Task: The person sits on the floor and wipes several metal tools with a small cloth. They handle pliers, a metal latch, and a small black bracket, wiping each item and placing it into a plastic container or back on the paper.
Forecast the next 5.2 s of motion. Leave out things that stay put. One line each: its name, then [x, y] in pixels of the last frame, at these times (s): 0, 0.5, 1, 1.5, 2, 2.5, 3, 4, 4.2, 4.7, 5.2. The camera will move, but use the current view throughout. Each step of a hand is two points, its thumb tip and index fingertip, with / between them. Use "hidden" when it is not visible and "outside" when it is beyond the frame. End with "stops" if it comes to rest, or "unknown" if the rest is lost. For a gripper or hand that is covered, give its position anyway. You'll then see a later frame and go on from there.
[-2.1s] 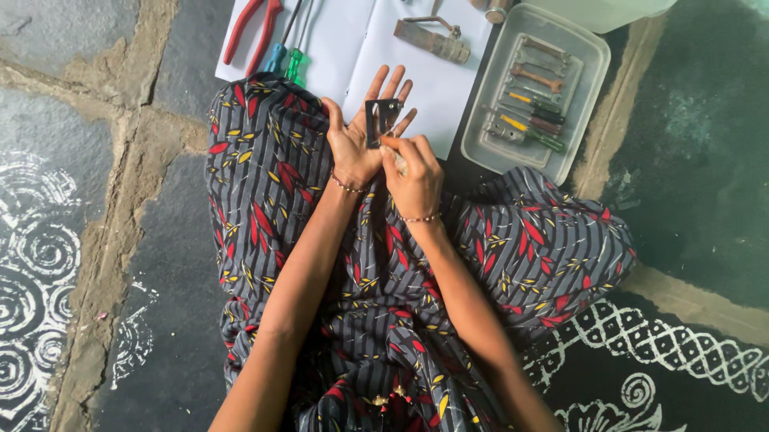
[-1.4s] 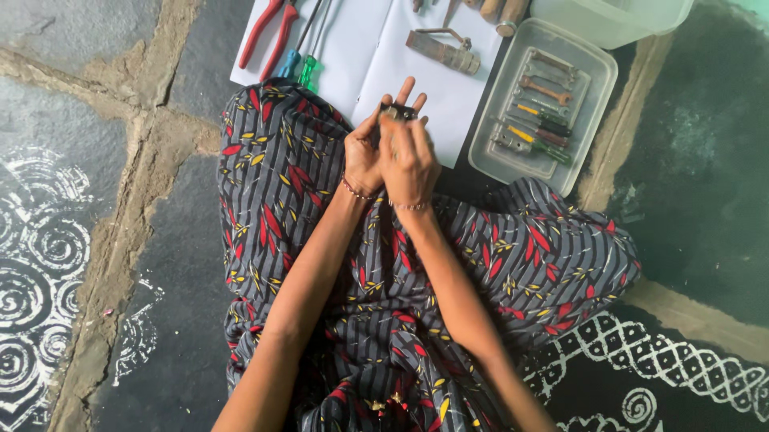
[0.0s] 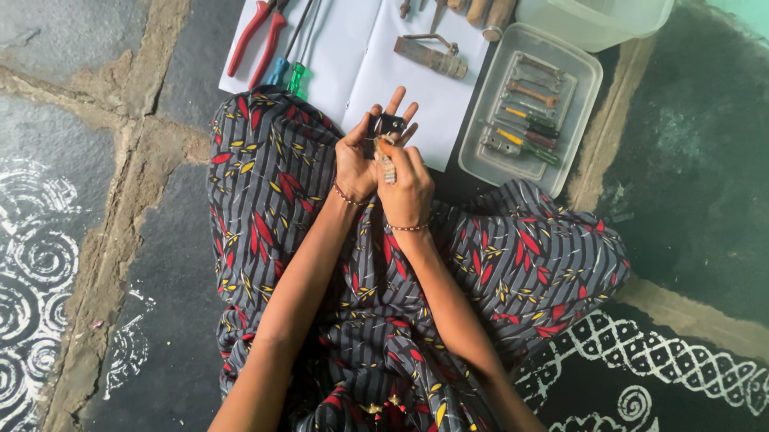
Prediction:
small black metal bracket: [386, 127] [384, 124] [390, 133] [382, 141] [386, 140] [399, 125] [401, 126] [394, 142] [400, 135] stops
small checked cloth: [388, 162] [375, 152] [382, 165] [391, 126] [409, 144] [376, 136] [378, 140] [402, 144] [386, 156] [386, 160] [386, 169]
left hand: [366, 113]/[377, 111] [366, 116]/[385, 91] [372, 118]/[399, 93] [372, 122]/[404, 100] [375, 120]/[409, 95] [338, 105]/[408, 92] [334, 108]/[406, 93] [352, 111]/[421, 106] [357, 112]/[424, 108] [355, 111]/[428, 114] [348, 114]/[421, 110]
right hand: [376, 156]/[381, 142] [375, 161]/[368, 145] [382, 165]/[378, 153] [400, 126]/[393, 113] [410, 141]/[420, 137] [388, 157]/[372, 142] [385, 166]/[376, 149] [401, 142]/[410, 137] [390, 145]/[398, 138] [387, 164]/[392, 154] [384, 161]/[396, 164]

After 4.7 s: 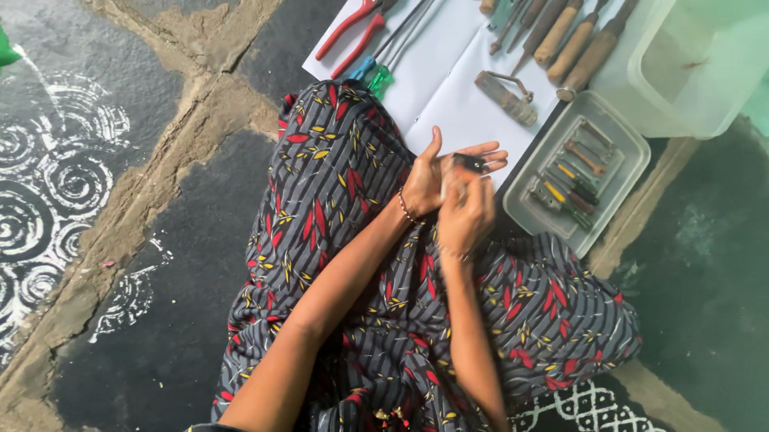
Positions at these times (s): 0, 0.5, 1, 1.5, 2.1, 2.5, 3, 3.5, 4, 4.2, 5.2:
small black metal bracket: [467, 163] [462, 162] [461, 162] [459, 165] [457, 161] [454, 160] [453, 163] [450, 161] [454, 165] [479, 186] [564, 234]
small checked cloth: [451, 178] [449, 186] [448, 193] [445, 194] [444, 184] [446, 192] [443, 196] [449, 191] [471, 199] [466, 217] [548, 258]
left hand: [432, 123]/[499, 147] [420, 122]/[490, 141] [421, 122]/[490, 141] [420, 119]/[488, 141] [424, 124]/[486, 145] [420, 124]/[480, 141] [420, 125]/[480, 142] [436, 132]/[476, 140] [440, 139]/[476, 136] [479, 167]/[500, 160] [536, 219]/[540, 218]
right hand: [451, 181]/[459, 174] [450, 178]/[460, 185] [452, 182]/[465, 190] [438, 189]/[446, 183] [439, 182]/[447, 179] [439, 193]/[445, 183] [438, 186]/[445, 177] [447, 190]/[452, 179] [487, 194]/[476, 201] [490, 200]/[478, 202] [571, 245]/[574, 242]

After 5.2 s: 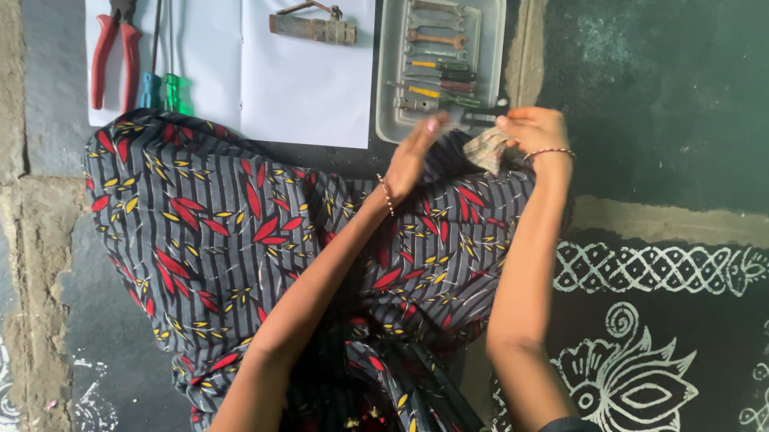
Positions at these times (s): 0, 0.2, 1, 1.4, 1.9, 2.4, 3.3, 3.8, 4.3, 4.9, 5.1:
small black metal bracket: [483, 116] [471, 120] [463, 110] [462, 112] [453, 112] stops
small checked cloth: [485, 149] [477, 150] [475, 137] [470, 133] [470, 122] [468, 132] [456, 106] [450, 106] [452, 108] [452, 111] [465, 128]
left hand: [431, 125]/[444, 118] [466, 181]/[474, 160] [445, 169]/[431, 177] [447, 175]/[444, 173] [389, 93]/[392, 89] [388, 89]/[387, 84] [394, 95]/[396, 73] [401, 80]/[396, 56] [408, 81]/[397, 67] [408, 78]/[399, 70] [403, 91]/[395, 74]
right hand: [497, 123]/[503, 117] [488, 124]/[495, 121] [475, 118]/[483, 120] [484, 101]/[493, 105] [484, 93]/[486, 81] [484, 109]/[491, 100] [480, 78]/[477, 63] [482, 84]/[472, 64] [482, 86]/[474, 71] [481, 88]/[472, 78] [488, 104]/[489, 96]

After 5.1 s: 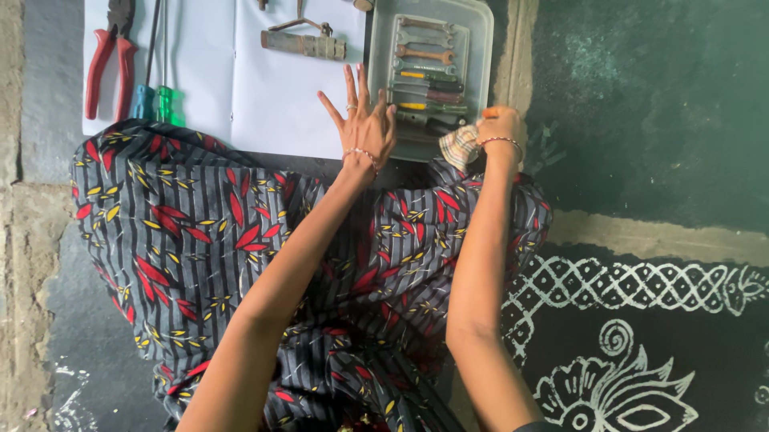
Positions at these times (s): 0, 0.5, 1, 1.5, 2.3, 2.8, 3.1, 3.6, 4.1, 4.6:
small checked cloth: [459, 145] [451, 151] [450, 145] [457, 140] [247, 132] [248, 138] [257, 136] [286, 151] [289, 145] [305, 130]
red-handled pliers: [113, 46] [113, 46] [113, 46] [113, 46] [113, 46] [113, 46] [113, 46] [99, 36] [101, 36] [78, 31]
left hand: [390, 109]/[383, 93] [388, 131]/[383, 105] [385, 134]/[381, 106] [369, 139]/[366, 102] [163, 91]/[159, 69] [136, 82]/[120, 61] [122, 78]/[99, 53] [104, 57]/[68, 44] [103, 50]/[80, 52] [83, 39]/[45, 23]
right hand: [480, 121]/[482, 113] [468, 131]/[470, 126] [466, 125]/[473, 116] [461, 96]/[454, 111] [271, 149]/[238, 129] [271, 150]/[260, 140] [263, 151]/[262, 132] [283, 156]/[283, 152] [288, 150]/[287, 151] [302, 131]/[313, 127]

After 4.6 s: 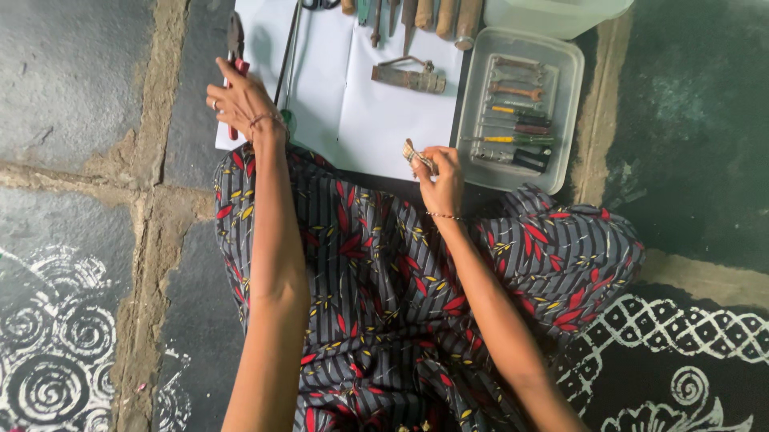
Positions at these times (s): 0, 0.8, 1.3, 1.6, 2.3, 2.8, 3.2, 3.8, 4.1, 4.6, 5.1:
small checked cloth: [417, 158] [407, 171] [431, 164] [440, 157] [436, 172] [413, 109] [412, 111] [401, 130] [402, 120] [402, 147] [399, 134]
red-handled pliers: [236, 67] [373, 122] [409, 132] [421, 121] [409, 128] [401, 124] [401, 126] [399, 121] stops
left hand: [243, 75]/[220, 63] [380, 173]/[374, 119] [395, 194]/[407, 138] [396, 181]/[408, 140] [393, 154]/[396, 152] [382, 155]/[392, 149] [379, 155]/[391, 150] [377, 154]/[390, 146] [376, 155]/[389, 149] [334, 152]/[391, 139] [333, 150]/[388, 139]
right hand: [415, 160]/[423, 156] [414, 166]/[411, 158] [431, 161]/[428, 165] [445, 151]/[438, 159] [453, 151]/[445, 153] [421, 101]/[417, 93] [416, 116]/[413, 105] [405, 131]/[400, 123] [409, 120]/[404, 110] [390, 138]/[384, 129] [401, 133]/[393, 128]

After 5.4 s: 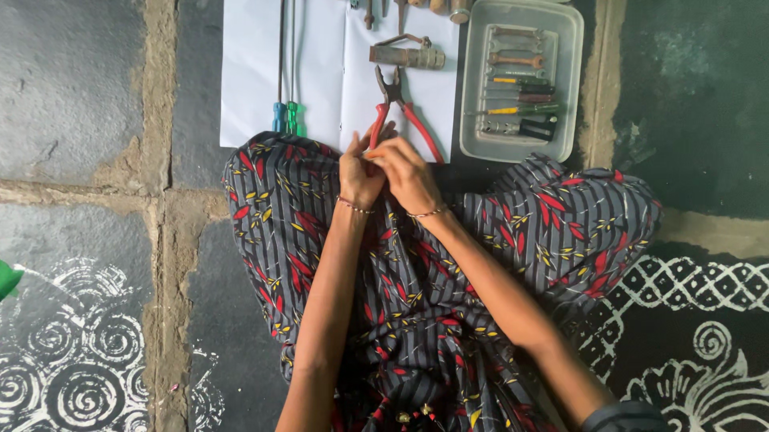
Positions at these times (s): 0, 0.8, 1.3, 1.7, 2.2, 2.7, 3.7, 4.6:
small checked cloth: [371, 160] [421, 141] [422, 143] [423, 142] [426, 148] [376, 108] [353, 138] [382, 108]
red-handled pliers: [394, 103] [399, 113] [397, 116] [396, 108] [388, 103] [382, 100] stops
left hand: [350, 131]/[380, 120] [401, 146]/[413, 146] [402, 149]/[414, 151] [392, 140]/[407, 141] [359, 132]/[380, 118] [321, 139]/[369, 116] [308, 140]/[361, 115] [306, 141]/[354, 112]
right hand: [382, 154]/[372, 149] [420, 131]/[432, 132] [420, 133]/[429, 131] [422, 133]/[428, 129] [416, 130]/[424, 131] [379, 107]/[369, 91] [365, 138]/[348, 132] [396, 113]/[384, 107]

